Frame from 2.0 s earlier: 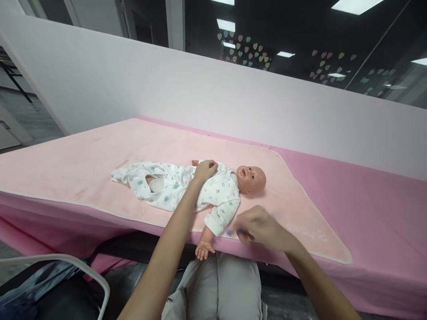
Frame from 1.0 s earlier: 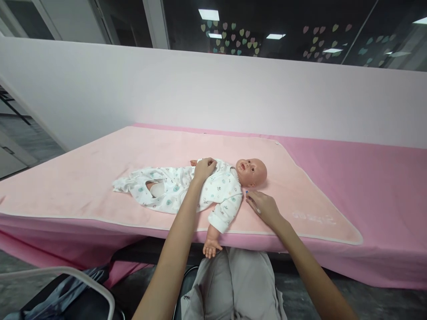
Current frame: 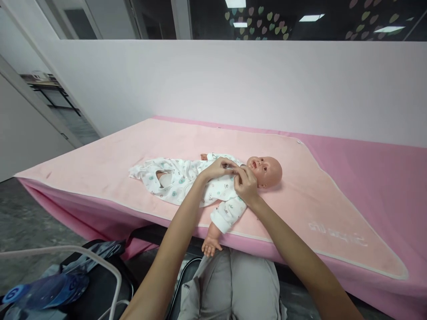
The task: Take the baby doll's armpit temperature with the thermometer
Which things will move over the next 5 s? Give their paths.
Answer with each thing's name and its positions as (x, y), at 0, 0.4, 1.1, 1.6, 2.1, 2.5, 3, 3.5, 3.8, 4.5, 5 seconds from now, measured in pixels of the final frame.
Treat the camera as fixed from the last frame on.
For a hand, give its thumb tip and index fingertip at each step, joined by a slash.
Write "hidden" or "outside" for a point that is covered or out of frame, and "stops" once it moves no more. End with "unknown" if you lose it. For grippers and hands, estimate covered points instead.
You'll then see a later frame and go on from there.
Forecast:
white patterned baby onesie: (189, 180) (190, 180) (189, 180) (189, 181) (189, 180) (196, 188) (196, 190) stops
left hand: (235, 173)/(240, 171) (234, 171)/(239, 168) (234, 170)/(239, 165) (234, 170)/(240, 161) (234, 165)/(238, 161) (222, 176)/(222, 176) (222, 173)/(222, 175) (221, 183)/(223, 177) stops
right hand: (239, 176)/(231, 171) (236, 174)/(232, 168) (236, 172)/(231, 166) (237, 173)/(231, 167) (238, 172)/(233, 166) (239, 175)/(231, 170) (225, 179)/(220, 176) (227, 180)/(222, 179) stops

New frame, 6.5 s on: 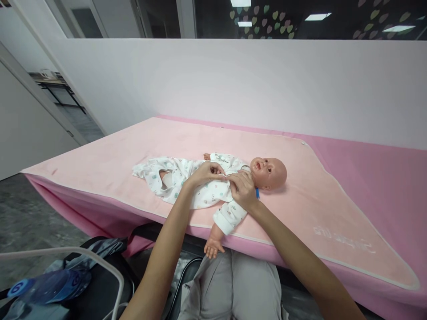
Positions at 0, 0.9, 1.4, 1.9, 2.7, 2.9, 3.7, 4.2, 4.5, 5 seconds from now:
glass thermometer with blue end: (258, 194) (258, 194) (258, 194) (258, 194) (258, 194) (258, 194) (258, 197) (258, 199) (268, 197) hidden
white patterned baby onesie: (199, 192) (201, 187) (201, 190) (201, 190) (201, 190) (201, 189) (199, 187) (204, 189) (204, 188) (187, 180)
left hand: (227, 178)/(224, 176) (205, 174)/(207, 176) (206, 180)/(209, 178) (206, 183)/(210, 180) (207, 179)/(209, 178) (206, 177)/(208, 177) (200, 170)/(203, 174) (236, 178)/(238, 171) (228, 159)/(228, 165) (228, 161)/(231, 171)
right hand: (233, 181)/(226, 180) (234, 178)/(227, 177) (234, 178)/(227, 178) (230, 180)/(225, 179) (228, 183)/(225, 185) (228, 183)/(225, 185) (232, 183)/(229, 177) (262, 211)/(260, 205) (282, 209)/(279, 204) (235, 161)/(231, 160)

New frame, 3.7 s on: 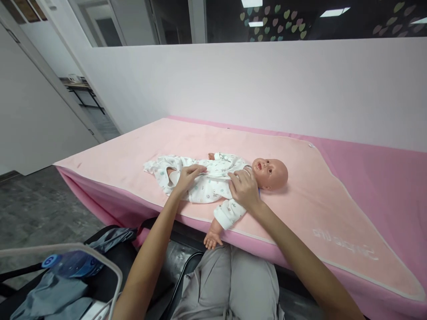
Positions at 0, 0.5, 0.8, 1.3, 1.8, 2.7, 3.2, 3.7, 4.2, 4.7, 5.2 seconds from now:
white patterned baby onesie: (202, 185) (207, 187) (206, 186) (192, 178) (198, 178) (209, 184) stops
left hand: (203, 169)/(206, 173) (237, 178)/(240, 171) (230, 159)/(230, 165) (229, 162)/(233, 171) (225, 159)/(228, 153) (226, 161)/(224, 161) (226, 160)/(225, 161) (226, 160)/(225, 160) (226, 160)/(224, 160) (226, 160)/(225, 159) (242, 176)/(245, 171)
right hand: (233, 182)/(230, 177) (261, 211)/(260, 206) (278, 209)/(276, 204) (237, 162)/(233, 160) (240, 164)/(234, 164) (274, 158)/(268, 159) unknown

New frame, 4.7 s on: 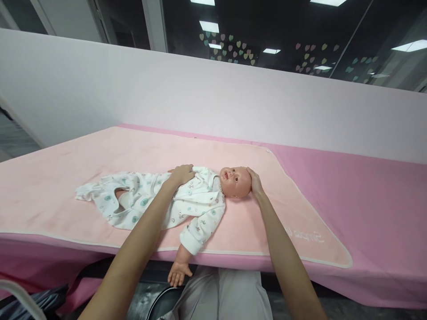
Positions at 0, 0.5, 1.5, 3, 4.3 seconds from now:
white patterned baby onesie: (175, 202) (174, 204) (148, 198) (154, 198) (151, 197)
left hand: (193, 172)/(193, 171) (211, 188)/(213, 182) (198, 164)/(201, 164) (208, 180)/(210, 180) (207, 186)/(210, 183)
right hand: (246, 167)/(242, 171) (249, 167)/(247, 167) (214, 167)/(212, 172) (210, 184)/(204, 181) (213, 184)/(208, 184)

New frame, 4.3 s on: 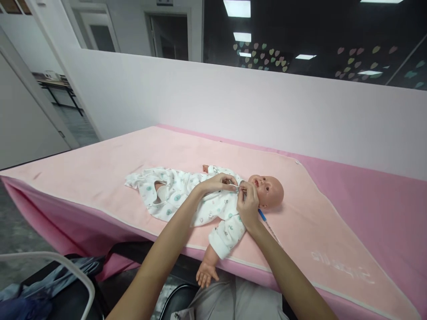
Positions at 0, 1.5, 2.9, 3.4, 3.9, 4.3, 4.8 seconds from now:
white patterned baby onesie: (187, 193) (193, 206) (187, 200) (186, 198) (197, 207) stops
left hand: (236, 190)/(238, 188) (221, 187)/(222, 187) (218, 195)/(219, 192) (216, 190)/(218, 188) (202, 197)/(204, 194) (204, 201)/(207, 194) (204, 199)/(207, 194)
right hand: (242, 189)/(237, 189) (231, 191)/(227, 184) (223, 190)/(221, 191) (220, 194)/(218, 189) (208, 198)/(206, 195) (210, 196)/(209, 196) (211, 195)/(211, 198)

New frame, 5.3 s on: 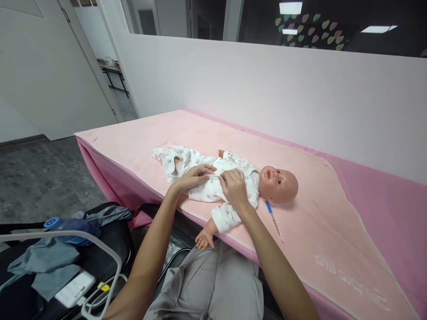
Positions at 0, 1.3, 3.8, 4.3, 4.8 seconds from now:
glass thermometer with blue end: (274, 220) (274, 220) (274, 218) (273, 217) outside
right hand: (221, 177)/(221, 179) (221, 177)/(220, 179) (276, 216)/(273, 225) (274, 217)/(270, 220) (389, 180)/(330, 194)

